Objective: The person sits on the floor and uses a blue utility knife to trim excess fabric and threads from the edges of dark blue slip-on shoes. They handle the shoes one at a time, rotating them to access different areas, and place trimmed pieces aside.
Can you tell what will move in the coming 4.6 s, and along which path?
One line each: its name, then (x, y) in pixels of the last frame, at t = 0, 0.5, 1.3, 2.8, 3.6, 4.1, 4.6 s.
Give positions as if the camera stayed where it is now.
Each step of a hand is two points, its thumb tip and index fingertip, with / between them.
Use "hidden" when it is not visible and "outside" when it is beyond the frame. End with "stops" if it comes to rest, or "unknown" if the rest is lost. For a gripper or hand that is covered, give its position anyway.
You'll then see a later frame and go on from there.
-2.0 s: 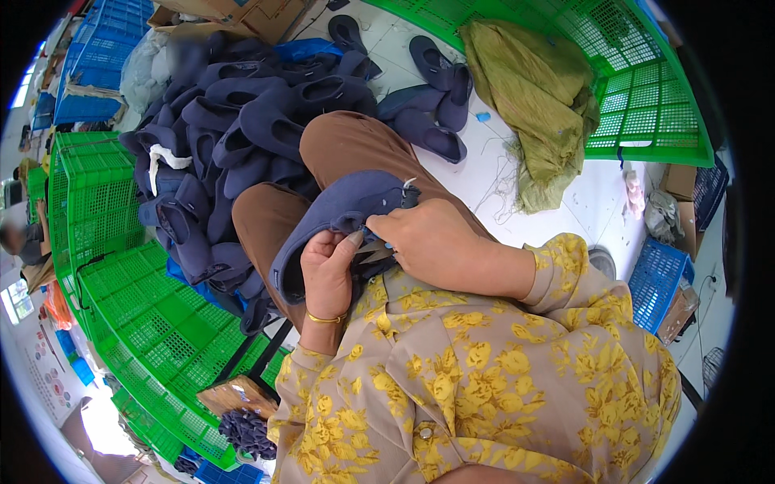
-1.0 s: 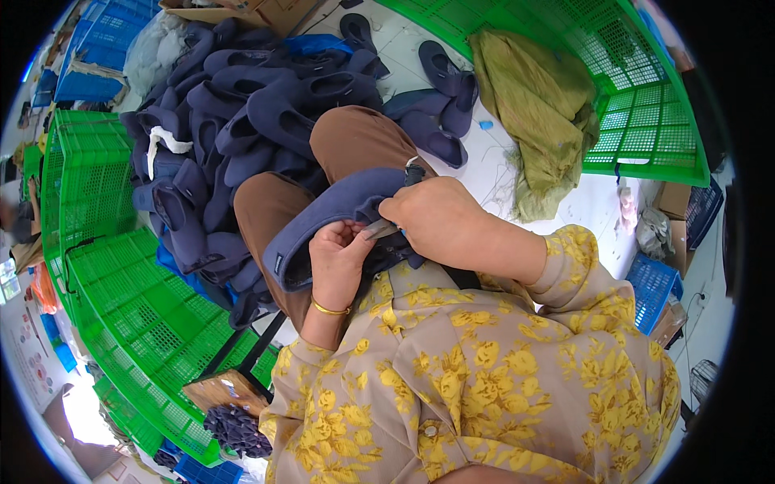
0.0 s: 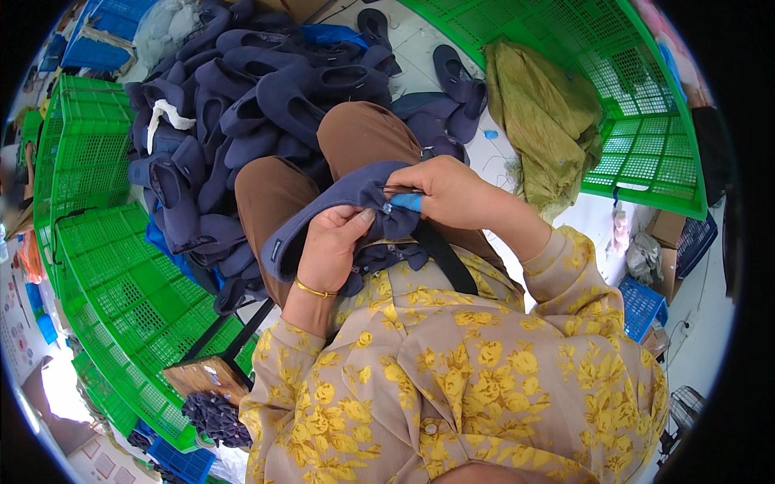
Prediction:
dark blue slip-on shoe with bow: (333, 203) (319, 210) (308, 224) (278, 224) (283, 221) stops
dark metal thread snips: (406, 190) (363, 201) (357, 224) (339, 255) (350, 259) stops
left hand: (374, 211)/(379, 211) (365, 210)/(370, 209) (366, 215)/(370, 207) (319, 282)/(307, 274) (322, 285)/(312, 278) stops
right hand: (407, 202)/(393, 193) (373, 211)/(362, 173) (368, 225)/(345, 226) (348, 257)/(324, 258) (362, 257)/(333, 264) (366, 257)/(334, 266) (352, 262)/(329, 270)

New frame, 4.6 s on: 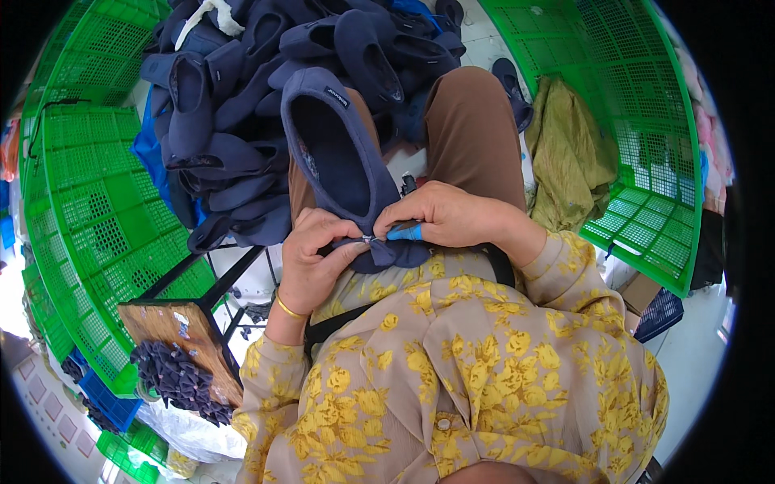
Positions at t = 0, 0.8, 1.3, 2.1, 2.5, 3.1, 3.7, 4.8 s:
dark blue slip-on shoe with bow: (341, 163) (342, 162) (343, 157) (348, 165) (347, 163) (342, 162) (340, 163) (326, 146)
dark metal thread snips: (406, 223) (392, 225) (378, 249) (519, 227) (411, 226) (380, 230) (390, 218) (365, 224)
right hand: (405, 232)/(378, 233) (398, 231)/(383, 224) (390, 245)/(362, 232) (467, 260)/(454, 257) (424, 228)/(396, 218) (397, 230)/(390, 221) (394, 216)/(370, 218) (358, 213)/(345, 208)

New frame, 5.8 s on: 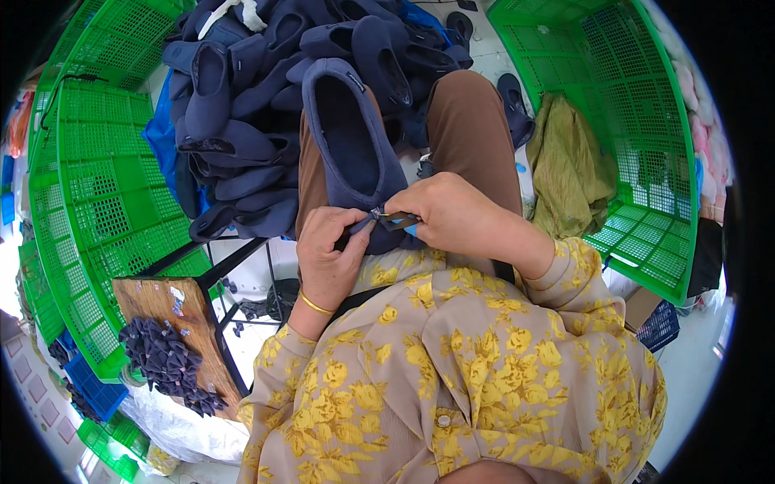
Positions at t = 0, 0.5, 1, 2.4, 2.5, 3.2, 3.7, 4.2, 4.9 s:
dark metal thread snips: (402, 219) (387, 221) (385, 224) (400, 220) (401, 220) (398, 223) stops
left hand: (366, 228)/(361, 220) (363, 235)/(366, 222) (364, 236)/(367, 223) (245, 278)/(229, 223) (244, 251)/(247, 228) (303, 251)/(317, 246) (303, 249)/(320, 243) (320, 243)/(321, 236) (357, 233)/(349, 219)
right hand: (412, 223)/(398, 217) (403, 226)/(399, 214) (399, 230)/(393, 215) (399, 226)/(388, 210) (397, 228)/(388, 212) (395, 229)/(387, 214) (395, 231)/(387, 214) (394, 232)/(386, 216) (394, 230)/(377, 217)

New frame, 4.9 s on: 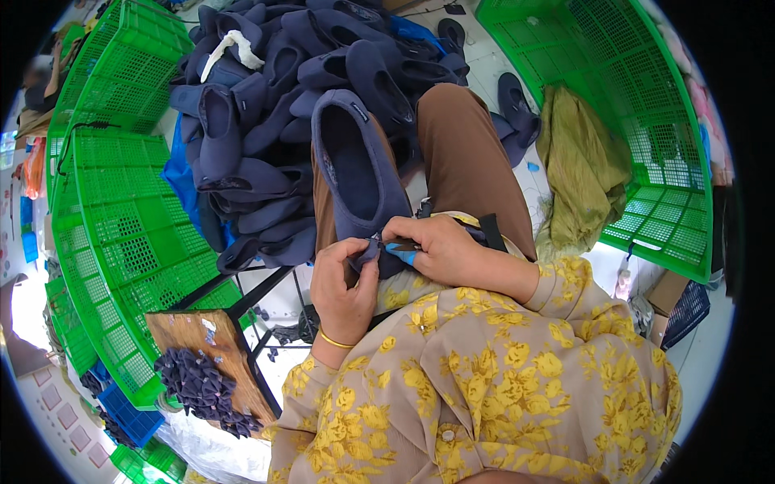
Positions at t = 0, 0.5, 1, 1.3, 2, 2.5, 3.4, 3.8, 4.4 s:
dark blue slip-on shoe with bow: (360, 175) (360, 179) (360, 180) (361, 180) (361, 179) (363, 179) (364, 167) (365, 158) (369, 211)
dark metal thread snips: (404, 246) (405, 248) (405, 247) (406, 247) (406, 248) (405, 247) (389, 242) (377, 226) (378, 175)
left hand: (370, 258)/(360, 245) (323, 259)/(330, 254) (324, 259)/(333, 250) (326, 259)/(333, 250) (328, 261)/(334, 252) (344, 262)/(332, 253) (372, 261)/(358, 250) (364, 262)/(358, 249) (379, 261)/(382, 246)
right hand: (406, 250)/(388, 240) (411, 254)/(391, 242) (410, 254)/(391, 242) (409, 255)/(391, 242) (404, 255)/(391, 243) (401, 253)/(388, 242) (400, 250)/(381, 225) (374, 239)/(361, 222) (359, 190)/(354, 179)

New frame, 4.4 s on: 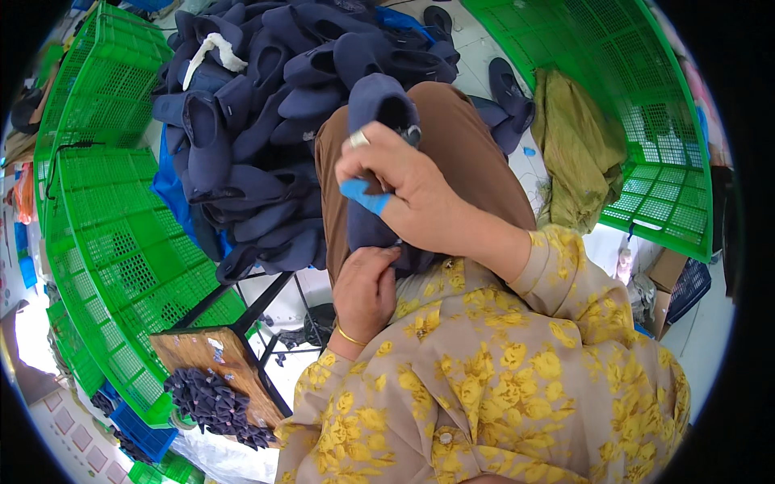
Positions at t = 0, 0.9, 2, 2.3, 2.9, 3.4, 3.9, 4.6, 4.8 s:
dark blue slip-on shoe with bow: (371, 215) (371, 166) (374, 176) (374, 170) (368, 187) (403, 190) (393, 193) stops
dark metal thread snips: (380, 181) (378, 247) (417, 212) (396, 221) (420, 193) (509, 207) (488, 180) (492, 208) (485, 221)
left hand: (385, 266)/(387, 251) (379, 266)/(381, 257) (339, 266)/(329, 244) (325, 250)/(312, 218) (327, 244)/(325, 232) (357, 182)/(363, 141) (370, 153)/(350, 112) (375, 142)/(346, 118) (387, 139)/(360, 105)
right hand: (360, 199)/(354, 188) (395, 239)/(383, 233) (395, 223)/(386, 208) (388, 235)/(382, 209) (443, 188)/(420, 184) (480, 215)/(472, 205) (465, 190)/(458, 183) (468, 209)/(473, 199) (466, 224)/(477, 220)

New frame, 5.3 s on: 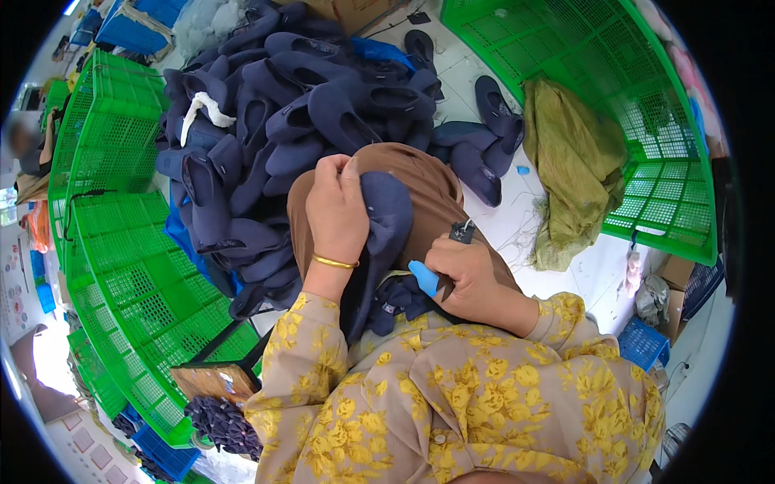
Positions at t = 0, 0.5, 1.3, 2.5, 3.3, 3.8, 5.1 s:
dark metal thread snips: (447, 281) (468, 287) (414, 241) (408, 235) (401, 239) (395, 232) (403, 205)
left hand: (351, 162)/(348, 164) (341, 173)/(337, 168) (349, 225)/(325, 199) (348, 224)/(335, 201) (349, 222)/(337, 202) (350, 220)/(344, 201) (368, 229)/(341, 199)
right hand: (424, 275)/(438, 275) (440, 288)/(453, 286) (395, 249)/(393, 249) (393, 240)/(394, 244) (404, 246)/(385, 236) (398, 239)/(388, 225) (374, 210)/(368, 199)

